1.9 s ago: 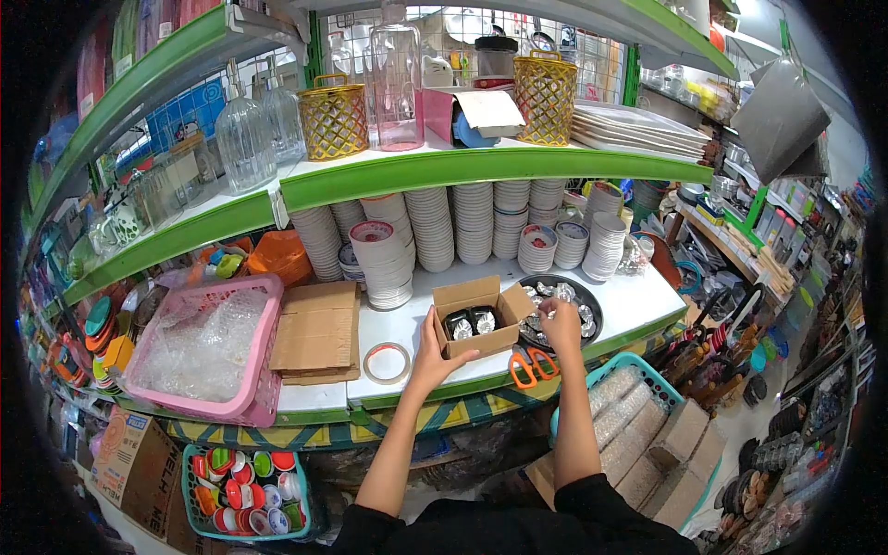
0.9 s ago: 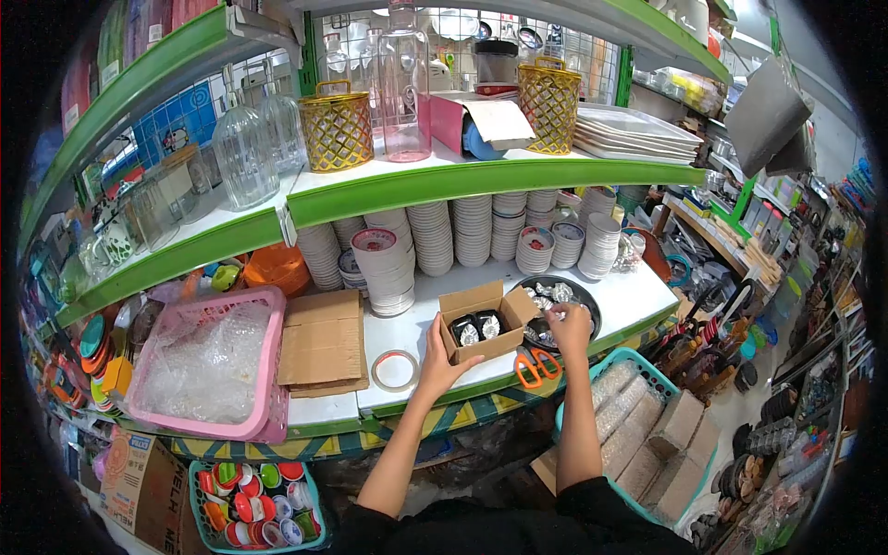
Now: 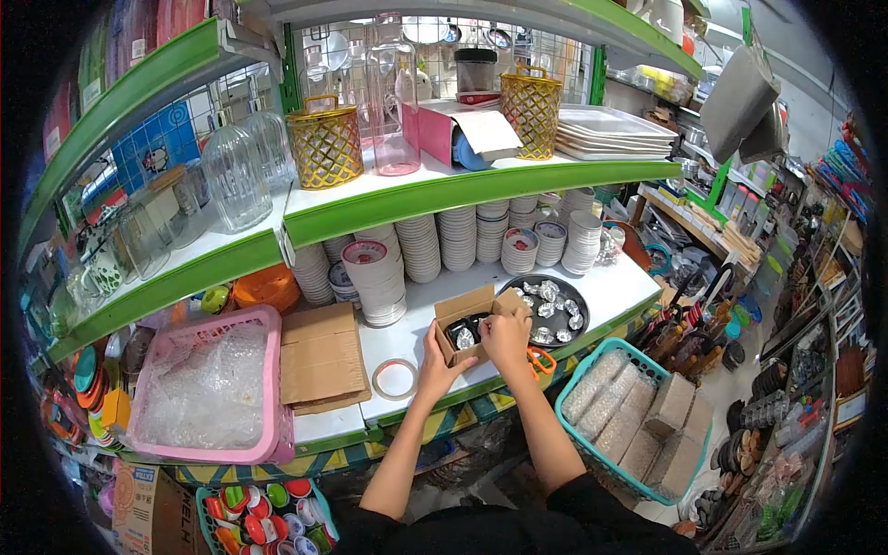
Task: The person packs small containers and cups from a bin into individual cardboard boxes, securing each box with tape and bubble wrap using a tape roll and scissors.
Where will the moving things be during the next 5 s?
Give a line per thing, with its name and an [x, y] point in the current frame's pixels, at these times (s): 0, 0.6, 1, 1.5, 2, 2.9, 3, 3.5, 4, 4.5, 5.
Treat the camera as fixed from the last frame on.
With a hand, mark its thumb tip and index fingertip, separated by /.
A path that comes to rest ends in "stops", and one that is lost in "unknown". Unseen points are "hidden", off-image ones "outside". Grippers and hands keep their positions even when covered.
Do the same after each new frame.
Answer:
small cardboard box: [472, 327] [473, 329] [473, 333] [475, 333] [475, 333] [470, 334] [468, 334] [466, 336] [475, 336] [469, 345] [463, 344]
crumpled silver foil piece: [523, 329] [480, 352] stops
crumpled silver foil piece: [542, 336] [542, 336] [542, 336] hidden hidden [479, 313] [466, 325] [462, 341] [458, 350] stops
left hand: [477, 361]/[432, 322] [476, 362]/[431, 319] [469, 364]/[429, 320] [469, 363]/[430, 319] [469, 363]/[431, 320] [470, 363]/[432, 321] [470, 364]/[431, 321] [469, 365]/[430, 320] [452, 350]/[419, 322] [426, 342]/[414, 319] [463, 355]/[439, 321]
right hand: [483, 323]/[489, 324] [501, 318]/[507, 306] [516, 324]/[516, 318] [539, 315]/[540, 312] [523, 329]/[535, 326] [488, 311]/[495, 302] [474, 323]/[481, 313] [475, 328]/[479, 327] [518, 314]/[537, 299] [511, 328]/[516, 312] [461, 379]/[491, 317]

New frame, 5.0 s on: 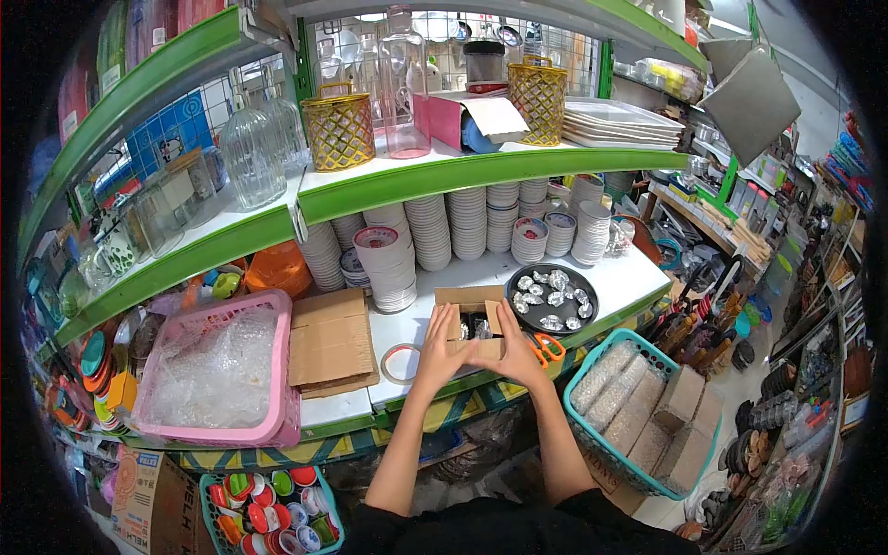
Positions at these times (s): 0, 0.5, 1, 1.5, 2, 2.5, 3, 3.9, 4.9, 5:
roll of clear tape: [402, 364] [402, 364] [402, 364] [402, 364] [402, 364] [399, 363] [427, 369] [443, 383] [461, 376] [461, 375]
left hand: [472, 339]/[448, 305] [463, 352]/[450, 313] [456, 334]/[444, 309] [454, 340]/[436, 312] [453, 343]/[436, 319] [419, 377]/[413, 364] [441, 380]/[432, 364] [467, 408]/[461, 392] [480, 406]/[478, 392] [479, 404]/[476, 391]
right hand: [470, 363]/[501, 301] [490, 346]/[495, 308] [486, 334]/[505, 298] [489, 337]/[503, 306] [490, 334]/[496, 312] [484, 345]/[502, 312] [453, 382]/[447, 358] [472, 393]/[465, 366] [488, 378]/[489, 366] [491, 376]/[490, 366]

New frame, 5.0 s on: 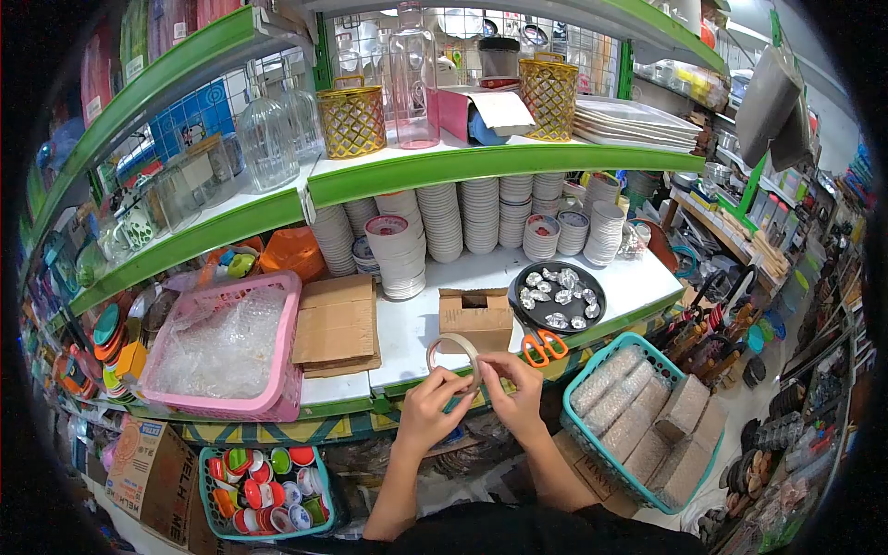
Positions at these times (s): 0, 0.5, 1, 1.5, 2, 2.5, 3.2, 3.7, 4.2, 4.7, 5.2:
roll of clear tape: [452, 361] [467, 364] [462, 365] [457, 374] [442, 375] [444, 377] [434, 378] [425, 382] [451, 384] [468, 394] [471, 397]
left hand: [471, 393]/[468, 380] [478, 400]/[476, 385] [472, 401]/[470, 390] [469, 410]/[468, 400] [460, 408]/[456, 399] [459, 411]/[457, 403] [449, 410]/[447, 403] [449, 405]/[447, 401] [469, 415]/[467, 402] [485, 426]/[479, 410] [483, 430]/[481, 415]
right hand: [483, 365]/[483, 355] [494, 367]/[496, 362] [478, 373]/[485, 359] [475, 375]/[485, 373] [462, 378]/[471, 369] [463, 377]/[471, 378] [457, 378]/[466, 377] [456, 385]/[463, 376] [476, 379]/[482, 376] [518, 376]/[511, 372] [498, 397]/[494, 385]

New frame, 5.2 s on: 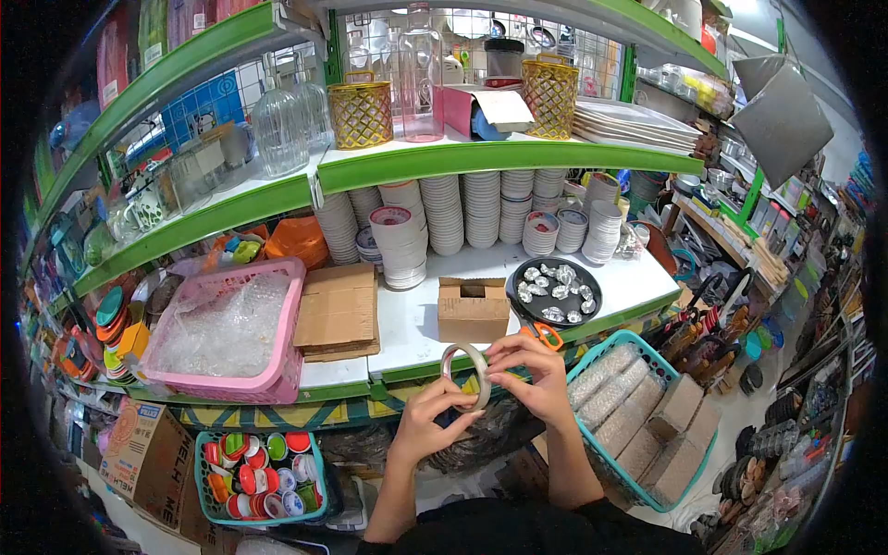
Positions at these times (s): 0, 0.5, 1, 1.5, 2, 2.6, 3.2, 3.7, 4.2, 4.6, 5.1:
roll of clear tape: [465, 376] [457, 374] [448, 376] [441, 380] [451, 378] [458, 362] [458, 324] stops
left hand: [476, 413]/[475, 397] [468, 409]/[467, 394] [459, 413]/[456, 399] [451, 415]/[450, 401] [463, 407]/[450, 402] [468, 375]/[464, 371] [467, 337]/[465, 325] [472, 334]/[471, 322] [474, 334]/[472, 323] [471, 335]/[467, 322] [469, 337]/[464, 321]
right hand: [491, 379]/[488, 367] [483, 375]/[487, 369] [469, 390]/[466, 369] [459, 384]/[463, 378] [466, 353]/[470, 353] [461, 312]/[467, 308] [461, 285]/[464, 281] [464, 281]/[469, 278] [464, 286]/[466, 284] stops

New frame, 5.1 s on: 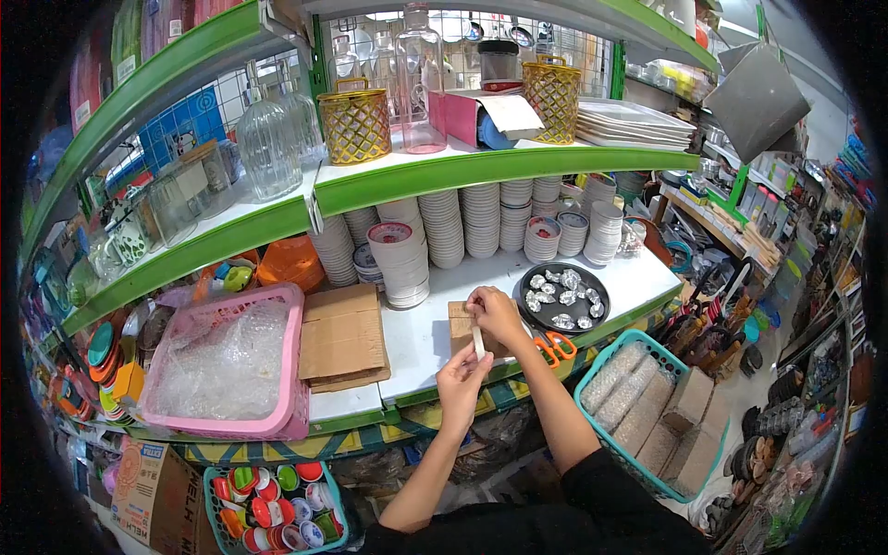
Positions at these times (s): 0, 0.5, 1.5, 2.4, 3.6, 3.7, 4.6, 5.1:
left hand: [489, 356]/[480, 339] [487, 358]/[477, 339] [478, 355]/[471, 337] [473, 346]/[470, 333] [471, 356]/[468, 346] stops
right hand: [471, 307]/[473, 304] [469, 308]/[471, 304] [465, 306]/[471, 302] [471, 319]/[472, 304] [468, 326]/[472, 303] [468, 327]/[471, 301] [466, 314]/[472, 303] [466, 313]/[472, 304]

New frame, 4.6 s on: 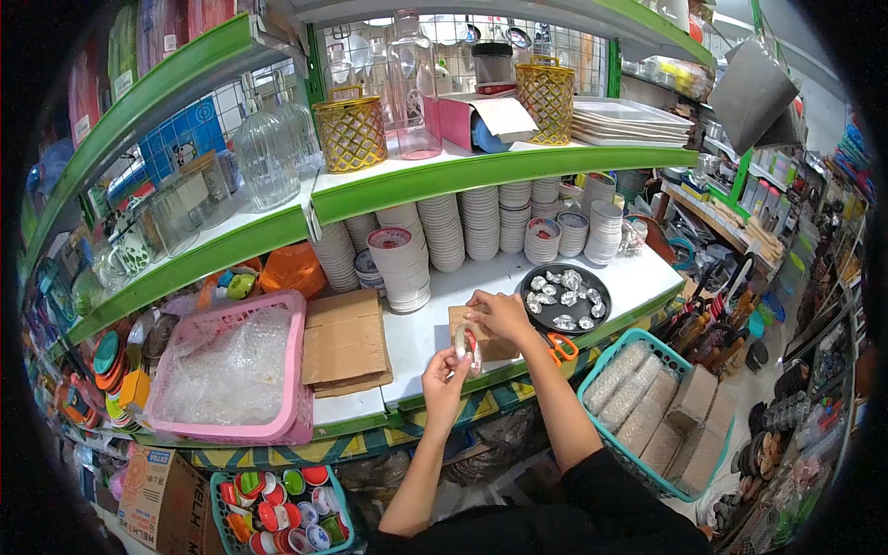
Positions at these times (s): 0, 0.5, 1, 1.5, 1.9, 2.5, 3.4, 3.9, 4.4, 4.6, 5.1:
roll of clear tape: [466, 350] [467, 349] [468, 348] [468, 347] [467, 346] [465, 346] [468, 346] [468, 347] [435, 350] [414, 360] [416, 361]
orange-handled scissors: [556, 345] [556, 345] [556, 345] [547, 344] [544, 342] [565, 320] [525, 333] [520, 332] [518, 335] [516, 344] [546, 336]
left hand: [467, 357]/[462, 348] [467, 356]/[464, 349] [469, 355]/[464, 349] [466, 348]/[462, 343] [463, 348]/[460, 341] [465, 347]/[461, 341] [467, 350]/[463, 341] [468, 351]/[463, 343] [440, 351]/[436, 354] [413, 360]/[406, 340] [414, 354]/[414, 350]
right hand: [466, 317]/[472, 306] [466, 316]/[472, 307] [468, 311]/[472, 308] [540, 330]/[544, 322] [545, 351]/[552, 337] [567, 342]/[574, 316] [540, 346]/[530, 326] [534, 342]/[522, 324] [538, 341]/[521, 329] [534, 354]/[522, 336] [537, 342]/[546, 326]

